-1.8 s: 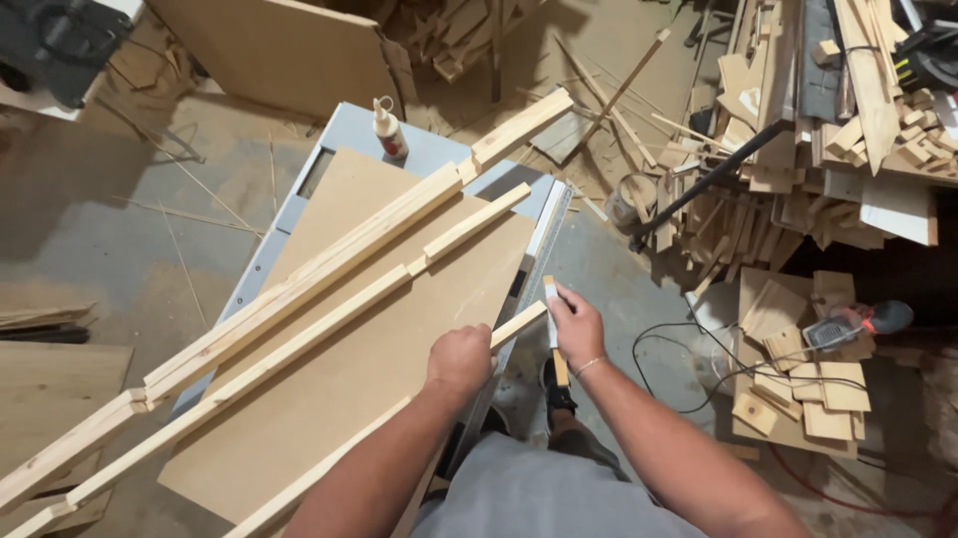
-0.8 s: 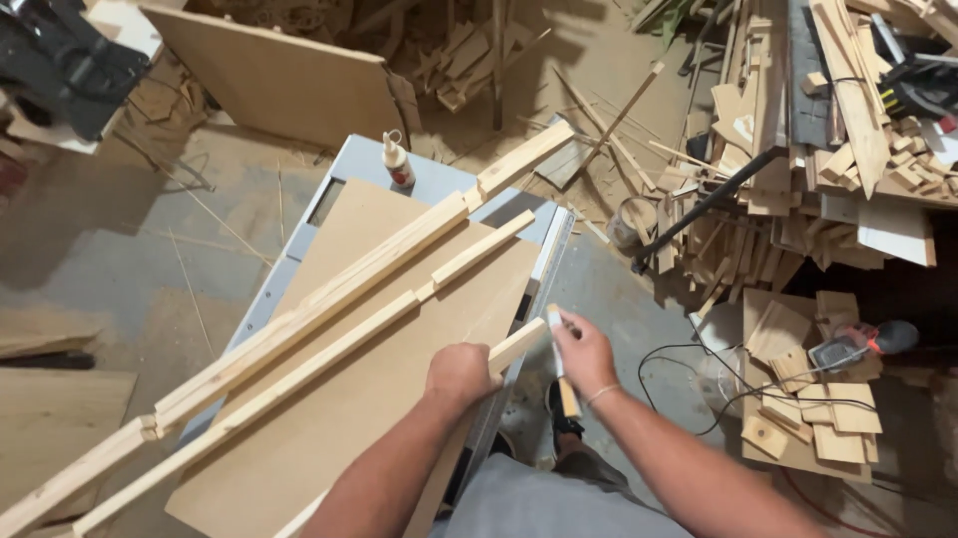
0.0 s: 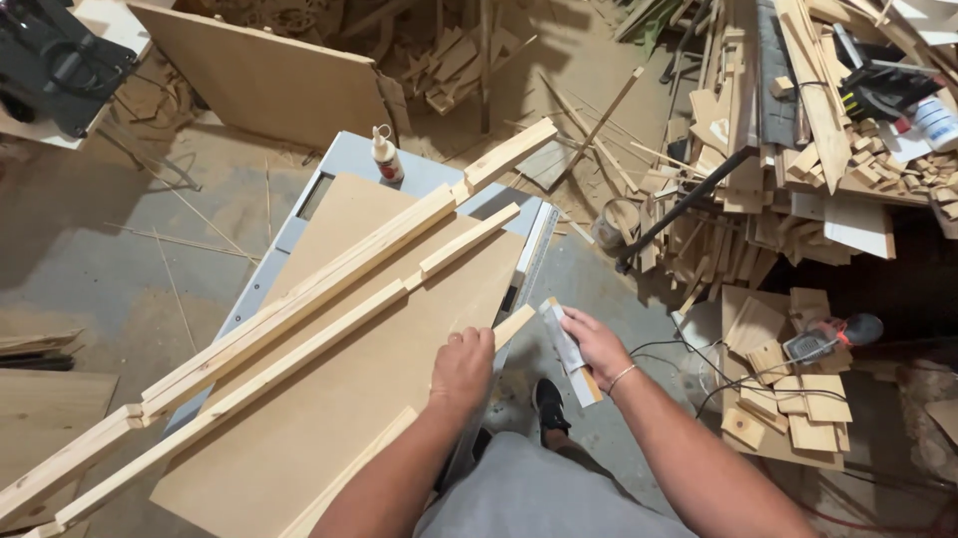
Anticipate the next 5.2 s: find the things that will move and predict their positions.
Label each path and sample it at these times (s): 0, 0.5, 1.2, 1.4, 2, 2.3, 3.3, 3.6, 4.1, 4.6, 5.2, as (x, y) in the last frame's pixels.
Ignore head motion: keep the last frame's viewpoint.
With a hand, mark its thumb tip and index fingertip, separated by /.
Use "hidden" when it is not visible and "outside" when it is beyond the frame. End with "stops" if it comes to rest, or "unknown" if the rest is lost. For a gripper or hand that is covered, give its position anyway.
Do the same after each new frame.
sanding block with white sandpaper: (569, 351) (553, 329) (544, 305) (551, 293) (555, 309) (541, 307) (571, 297) (624, 349) (672, 379) (679, 386) (689, 398)
long notched wooden strip: (337, 486) (314, 490) (319, 484) (330, 484) (310, 502) (297, 506) (278, 524) (284, 534) (245, 419) (285, 325) (301, 321)
left hand: (486, 350)/(481, 347) (481, 347)/(464, 344) (485, 347)/(465, 344) (484, 348)/(466, 344) (481, 354)/(465, 352) (485, 346)/(464, 344) outside outside (276, 398)/(248, 393) (305, 326)/(290, 327) (306, 320)/(297, 323)
right hand: (563, 321)/(560, 309) (536, 304)/(537, 287) (522, 303)/(512, 287) (539, 294)/(531, 278) (533, 314)/(519, 303) (509, 312)/(493, 304) (555, 289)/(556, 278) (602, 337)/(609, 334) (646, 369)/(652, 367) (669, 381)/(673, 373) (683, 395)/(686, 388)

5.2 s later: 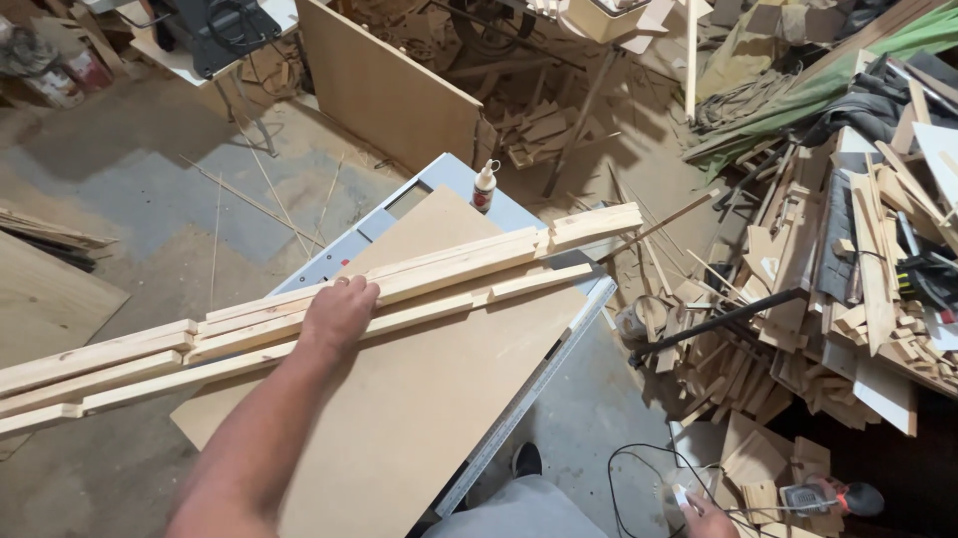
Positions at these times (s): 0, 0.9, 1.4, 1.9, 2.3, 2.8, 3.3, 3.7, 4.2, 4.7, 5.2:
sanding block with white sandpaper: (687, 505) (646, 418) (581, 338) (590, 352) (583, 353) (580, 352) (566, 318) (551, 313) (556, 334) (545, 345) (591, 331)
long notched wooden strip: (281, 351) (320, 432) (256, 484) (301, 462) (340, 436) (353, 430) (297, 463) (279, 466) (319, 443) (330, 429) (322, 433)
left hand: (375, 301)/(366, 301) (414, 411)/(398, 407) (370, 441)/(345, 442) (505, 378)/(492, 354) (568, 332)/(545, 306) (566, 325)/(548, 307) (474, 380)/(462, 370) (492, 373)/(475, 361) (492, 367)/(473, 361) (497, 366)/(475, 330) (492, 370)/(466, 364)
right hand: (683, 500)/(685, 495) (644, 392)/(649, 378) (575, 341)/(575, 320) (594, 322)/(583, 313) (574, 325)/(559, 321) (567, 330)/(557, 325) (549, 320)/(557, 311) (538, 318)/(552, 319) (530, 337)/(532, 337) (513, 354)/(513, 350) (568, 324)/(570, 324)

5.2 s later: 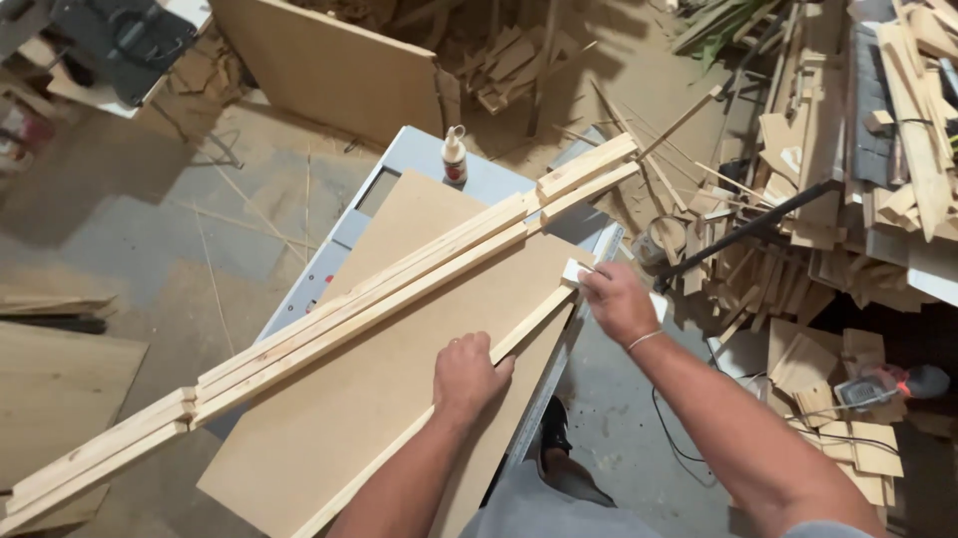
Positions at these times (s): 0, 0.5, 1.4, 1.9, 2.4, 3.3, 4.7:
sanding block with white sandpaper: (611, 290) (557, 327) (598, 294) (592, 301) (546, 335) (602, 287) (552, 305)
left hand: (513, 360)/(485, 359) (517, 359)/(487, 341) (518, 362)/(480, 314) (519, 362)/(482, 313) (519, 356)/(484, 313) (522, 365)/(481, 311) (516, 355)/(493, 357)
right hand: (584, 288)/(585, 287) (524, 339)/(528, 338) (571, 301)/(570, 301) (559, 300)/(561, 303) (508, 343)/(513, 343) (573, 299)/(575, 294) (539, 331)/(533, 329)

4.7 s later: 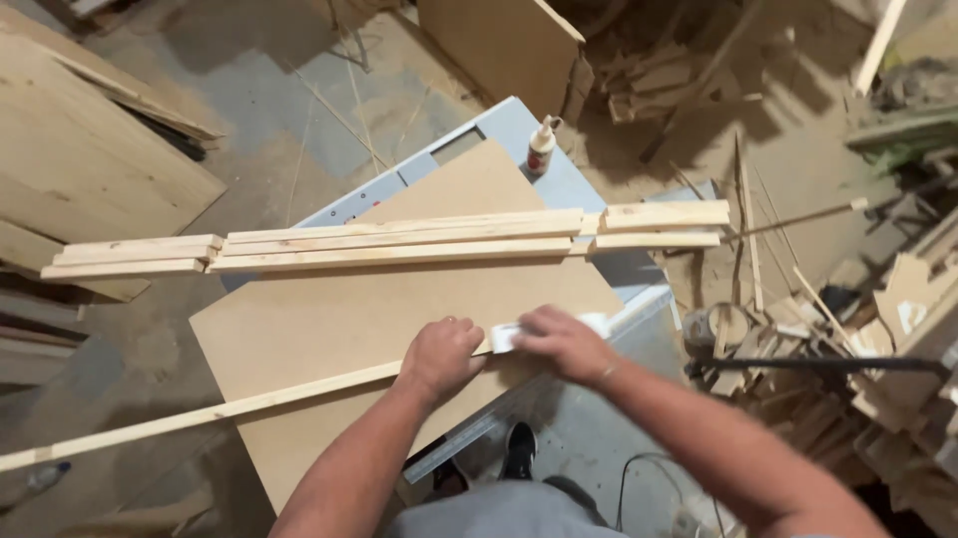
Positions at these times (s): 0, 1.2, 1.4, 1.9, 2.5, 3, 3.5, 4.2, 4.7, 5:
sanding block with white sandpaper: (549, 332) (590, 324) (568, 327) (599, 313) (578, 318) (554, 328) (562, 330) (572, 325) (550, 340) (678, 335)
long notched wooden strip: (257, 402) (255, 412) (257, 406) (267, 398) (264, 396) (257, 399) (255, 403) (255, 405) (253, 408) (251, 423)
right hand: (524, 349)/(519, 344) (560, 338)/(561, 335) (538, 344)/(536, 339) (571, 328)/(573, 321) (548, 333)/(549, 331) (527, 343)/(528, 339) (531, 343)/(534, 343) (531, 340)/(533, 337) (516, 350)/(521, 348) (638, 326)/(637, 324)

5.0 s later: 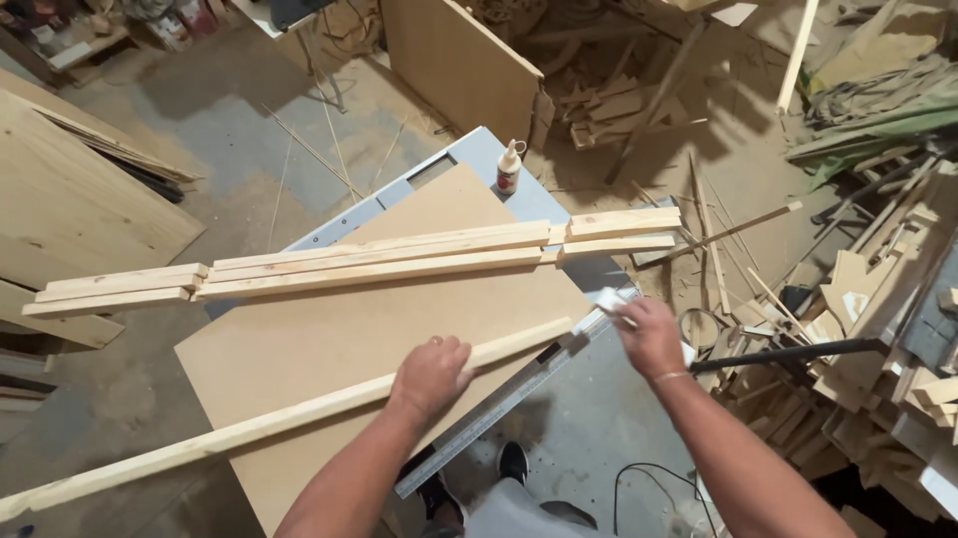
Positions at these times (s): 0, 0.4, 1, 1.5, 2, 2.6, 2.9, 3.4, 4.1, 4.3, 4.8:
sanding block with white sandpaper: (644, 326) (573, 354) (600, 406) (559, 427) (560, 430) (550, 411) (551, 414) (556, 431) (551, 418) (552, 422) (549, 411)
long notched wooden strip: (239, 435) (252, 438) (262, 431) (249, 416) (243, 415) (248, 415) (251, 412) (261, 413) (260, 412) (271, 413) (259, 411)
left hand: (484, 371)/(462, 355) (491, 381)/(469, 351) (522, 395)/(521, 362) (507, 411)/(508, 387) (501, 416)/(510, 389) stops
right hand: (607, 320)/(606, 319) (540, 357)/(543, 358) (595, 372)/(590, 364) (551, 387)/(550, 380) (544, 396)/(545, 394) (540, 379)/(540, 383) (539, 376)/(540, 379) (542, 395)/(543, 395) (536, 380)/(539, 381) (539, 383)/(541, 385) (537, 373)/(539, 375)

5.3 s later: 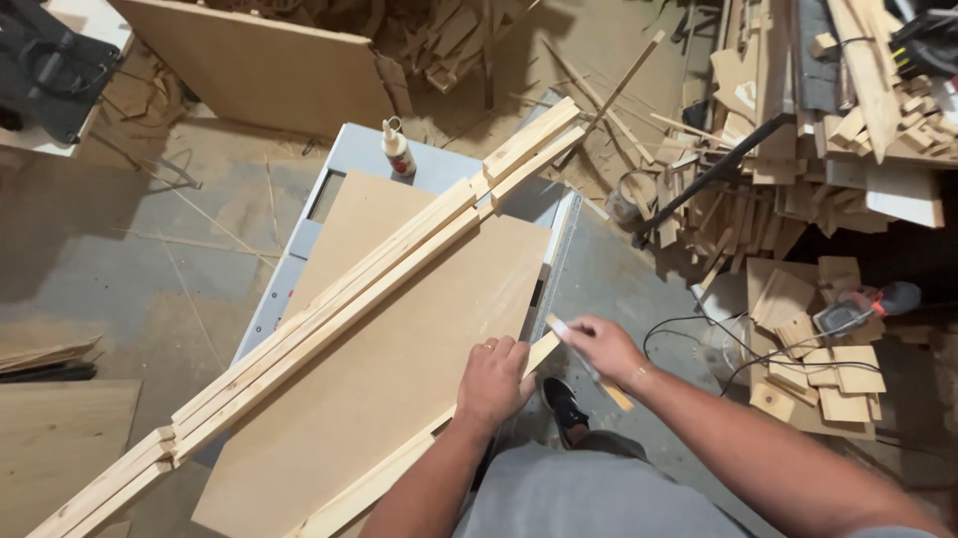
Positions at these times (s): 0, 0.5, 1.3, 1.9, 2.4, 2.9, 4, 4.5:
sanding block with white sandpaper: (590, 362) (614, 316) (654, 333) (572, 329) (573, 322) (576, 323) (572, 322) (566, 324)
long notched wooden strip: (326, 519) (318, 529) (323, 525) (297, 524) (313, 510) (304, 519) (287, 512) (290, 508)
left hand: (535, 378)/(524, 357) (541, 381)/(516, 364) (528, 377)/(520, 366) (520, 365)/(499, 357) (522, 363)/(498, 358) (521, 362)/(500, 358) (518, 370)/(496, 355) (519, 368)/(494, 354)
right hand: (561, 336)/(561, 332) (594, 321)/(573, 312) (624, 330)/(611, 316) (545, 341)/(530, 334) (550, 334)/(540, 325) (566, 330)/(555, 315) (549, 336)/(535, 327) (555, 334)/(542, 317)

